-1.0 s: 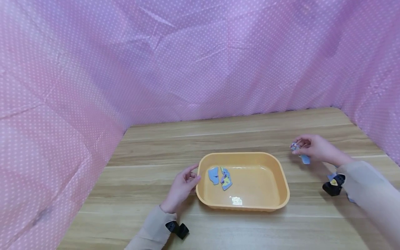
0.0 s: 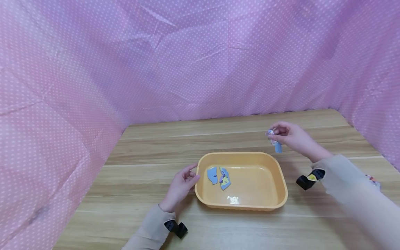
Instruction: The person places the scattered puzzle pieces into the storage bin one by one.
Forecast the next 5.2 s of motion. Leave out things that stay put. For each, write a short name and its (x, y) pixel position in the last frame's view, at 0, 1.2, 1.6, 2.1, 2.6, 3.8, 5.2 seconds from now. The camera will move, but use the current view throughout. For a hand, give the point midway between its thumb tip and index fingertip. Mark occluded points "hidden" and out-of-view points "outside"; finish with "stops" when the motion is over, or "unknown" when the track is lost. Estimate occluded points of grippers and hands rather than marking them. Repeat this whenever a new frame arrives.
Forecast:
narrow blue puzzle piece with colorful end: (274, 141) (236, 158) (234, 165) (234, 173) (234, 172) (236, 177) (236, 175)
right hand: (269, 135) (232, 153) (230, 163) (229, 172) (230, 172) (230, 174) (234, 158)

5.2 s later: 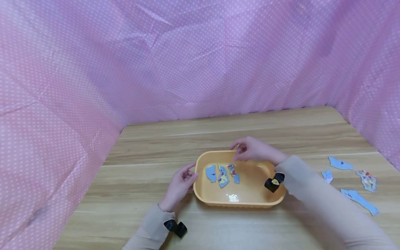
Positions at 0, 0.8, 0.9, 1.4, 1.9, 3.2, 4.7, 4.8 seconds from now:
small blue puzzle piece: (327, 176) (327, 176) (327, 176) (327, 176) (327, 176) (326, 175) (320, 170) (319, 169)
right hand: (232, 156) (277, 151) (281, 152) (305, 161) (321, 169) (325, 174) (320, 170) (319, 169)

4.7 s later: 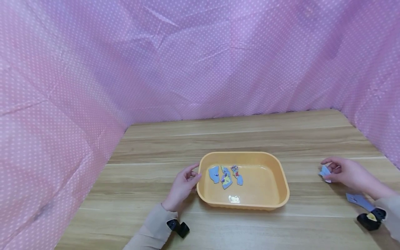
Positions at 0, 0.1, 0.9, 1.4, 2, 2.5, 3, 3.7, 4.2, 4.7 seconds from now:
small blue puzzle piece: (325, 174) (324, 172) (299, 160) (283, 149) (265, 135) (241, 142) (238, 158) (245, 171) stops
right hand: (324, 173) (324, 173) (299, 157) (284, 146) (264, 132) (242, 140) (235, 158) (242, 171) stops

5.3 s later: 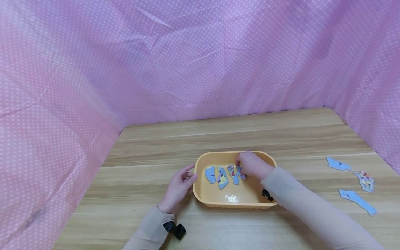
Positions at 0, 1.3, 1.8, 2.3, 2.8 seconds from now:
right hand: (240, 170) (233, 161) (238, 159) (259, 168) (288, 178)

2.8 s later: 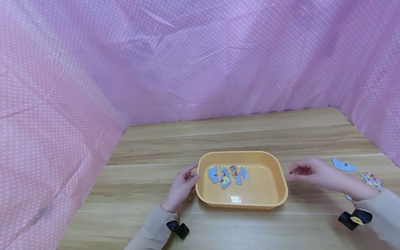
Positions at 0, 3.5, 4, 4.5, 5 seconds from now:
long blue puzzle piece: (349, 197) hidden hidden (356, 203) (336, 200)

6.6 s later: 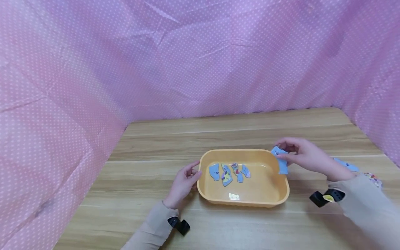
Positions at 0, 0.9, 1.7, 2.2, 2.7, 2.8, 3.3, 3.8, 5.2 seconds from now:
long blue puzzle piece: (281, 160) (242, 150) (221, 173) (218, 187) stops
right hand: (276, 153) (237, 144) (216, 167) (212, 184) (209, 186) (210, 187) (211, 188) (212, 187) (212, 162)

